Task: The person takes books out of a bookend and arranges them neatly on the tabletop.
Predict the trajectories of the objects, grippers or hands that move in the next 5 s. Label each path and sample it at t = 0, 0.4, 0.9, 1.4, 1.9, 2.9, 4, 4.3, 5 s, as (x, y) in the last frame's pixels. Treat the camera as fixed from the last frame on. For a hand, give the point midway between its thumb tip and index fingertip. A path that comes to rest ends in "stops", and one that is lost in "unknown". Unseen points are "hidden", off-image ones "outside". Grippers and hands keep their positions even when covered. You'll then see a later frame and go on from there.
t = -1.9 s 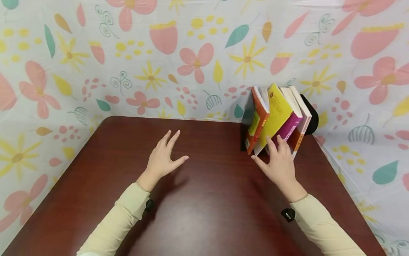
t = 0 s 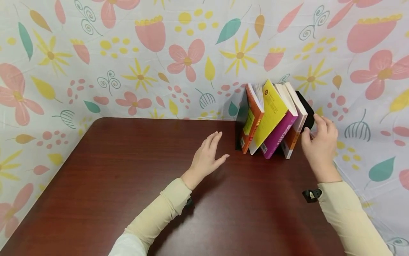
left hand: (231, 144) (243, 142) (254, 137) (258, 134) (263, 132) (265, 129) (263, 131) (262, 132) (259, 135)

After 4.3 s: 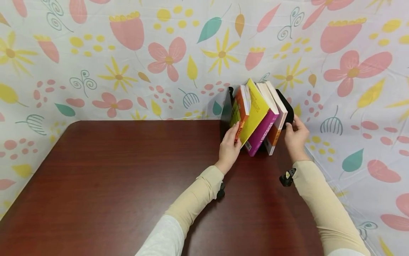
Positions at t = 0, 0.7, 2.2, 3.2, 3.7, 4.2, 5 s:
orange book with cartoon cover: (241, 115) (239, 117) (236, 121) (233, 125) (231, 127) (231, 129) (229, 133)
left hand: (246, 130) (243, 133) (238, 139) (235, 139) (233, 141) (230, 144) (226, 144)

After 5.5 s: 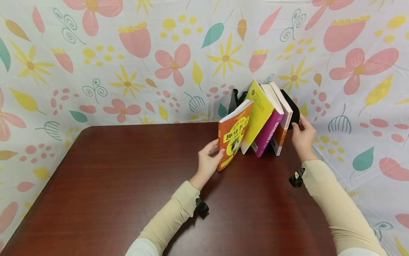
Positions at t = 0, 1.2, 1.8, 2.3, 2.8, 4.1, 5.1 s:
orange book with cartoon cover: (233, 134) (232, 137) (229, 136) (227, 136) (215, 138) (193, 142) (190, 145)
left hand: (229, 144) (219, 142) (211, 143) (208, 143) (199, 142) (177, 142) (176, 140)
right hand: (302, 117) (294, 111) (260, 125) (246, 135) (244, 139) (224, 151) (217, 154)

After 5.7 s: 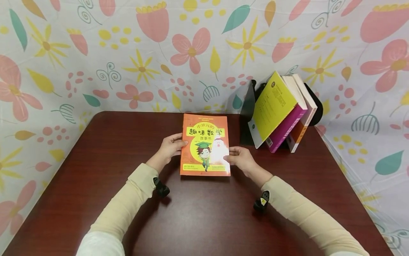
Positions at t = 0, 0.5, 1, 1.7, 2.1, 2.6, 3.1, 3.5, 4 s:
orange book with cartoon cover: (205, 144) (207, 147) (210, 150) (209, 152) (209, 151) (209, 151) (210, 149) (213, 145) (216, 140)
left hand: (193, 137) (196, 140) (196, 144) (199, 159) (200, 173) (202, 174) (203, 173) (208, 167) (212, 160)
right hand: (232, 154) (233, 156) (235, 157) (235, 165) (228, 172) (227, 178) (228, 176) (232, 171) (234, 164)

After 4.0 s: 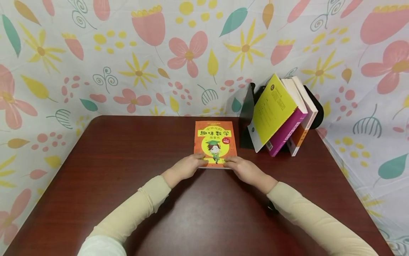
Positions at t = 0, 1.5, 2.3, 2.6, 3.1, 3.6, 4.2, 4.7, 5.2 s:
left hand: (211, 164) (214, 156) (216, 150) (222, 148) (235, 150) (244, 153) (252, 152) (259, 147) (266, 144)
right hand: (233, 168) (239, 159) (245, 145) (252, 137) (270, 121) (293, 109) (311, 101) (329, 98) (336, 104)

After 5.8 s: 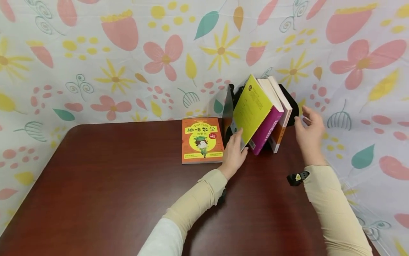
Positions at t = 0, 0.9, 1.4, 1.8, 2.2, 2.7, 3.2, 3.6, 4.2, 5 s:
thin yellow book: (252, 112) (251, 111) (251, 111) (251, 111) (249, 111) (247, 111) (246, 113) (244, 113) (244, 115) (246, 118)

